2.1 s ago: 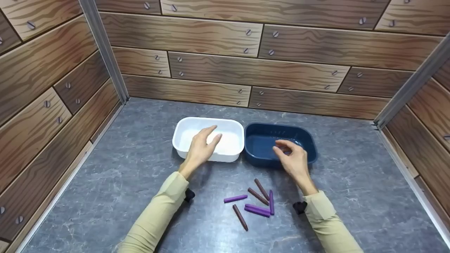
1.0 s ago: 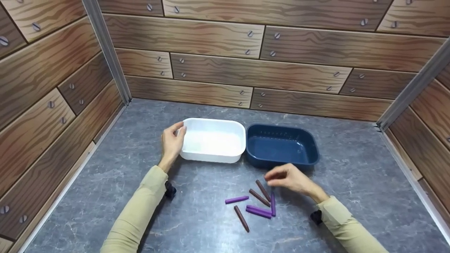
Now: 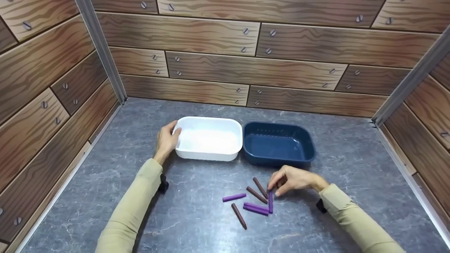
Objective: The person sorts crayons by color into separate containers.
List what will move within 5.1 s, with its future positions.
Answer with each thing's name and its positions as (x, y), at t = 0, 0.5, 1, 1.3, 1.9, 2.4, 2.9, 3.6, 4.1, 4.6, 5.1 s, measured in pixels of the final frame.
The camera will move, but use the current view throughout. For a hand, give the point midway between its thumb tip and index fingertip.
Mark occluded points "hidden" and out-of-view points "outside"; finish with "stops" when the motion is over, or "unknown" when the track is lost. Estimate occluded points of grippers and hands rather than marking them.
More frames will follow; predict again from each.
purple crayon: (271, 202) (270, 201) (271, 203) (272, 198) (266, 184) (250, 171) (238, 155) (230, 140) (222, 134) (216, 132) (207, 133)
right hand: (277, 194) (277, 195) (278, 196) (280, 194) (275, 183) (263, 172) (251, 158) (243, 145) (235, 139) (229, 137) (220, 138)

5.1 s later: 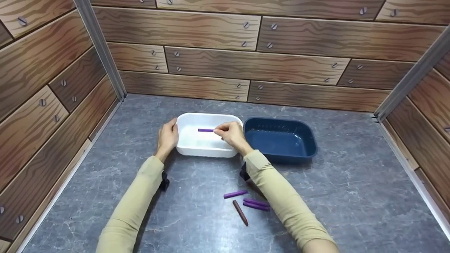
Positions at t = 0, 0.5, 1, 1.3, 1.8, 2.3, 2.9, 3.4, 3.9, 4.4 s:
purple crayon: (208, 130) (206, 135) (208, 138) (207, 139) stops
right hand: (221, 135) (220, 138) (221, 141) (220, 142) (220, 143) (218, 139) (224, 133) (232, 137) (243, 149) (249, 162)

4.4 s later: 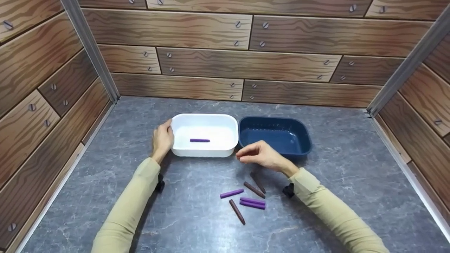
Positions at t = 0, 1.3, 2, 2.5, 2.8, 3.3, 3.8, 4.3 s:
purple crayon: (232, 193) (232, 193) (232, 193) (232, 195) (230, 191) (228, 179) (224, 171) (219, 163)
right hand: (245, 161) (242, 188) (242, 193) (242, 192) (241, 189) (239, 179) (236, 172) (231, 165)

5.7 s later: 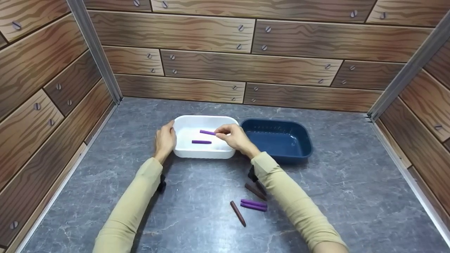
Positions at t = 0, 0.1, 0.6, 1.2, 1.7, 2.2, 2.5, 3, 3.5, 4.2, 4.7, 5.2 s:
purple crayon: (210, 133) (209, 132) (206, 131) (203, 134) (203, 134) (203, 138) stops

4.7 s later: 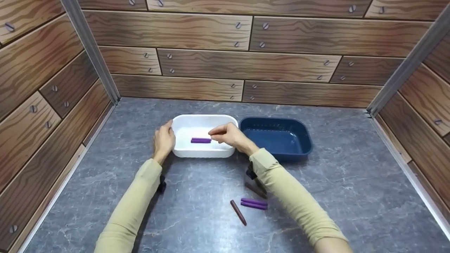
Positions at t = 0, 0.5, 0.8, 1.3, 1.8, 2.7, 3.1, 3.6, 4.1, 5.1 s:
right hand: (218, 139) (226, 144) (233, 147) (242, 157) (249, 169) (263, 198) (265, 203) stops

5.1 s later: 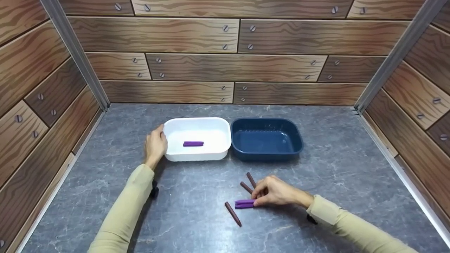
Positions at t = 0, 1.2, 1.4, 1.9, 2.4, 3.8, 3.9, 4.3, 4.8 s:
purple crayon: (247, 202) (233, 179) (229, 172) (218, 160) (211, 148) (198, 136) (197, 135) (195, 132) (196, 136)
right hand: (258, 204) (244, 180) (240, 174) (230, 162) (223, 151) (211, 139) (211, 139) (209, 136) (210, 140)

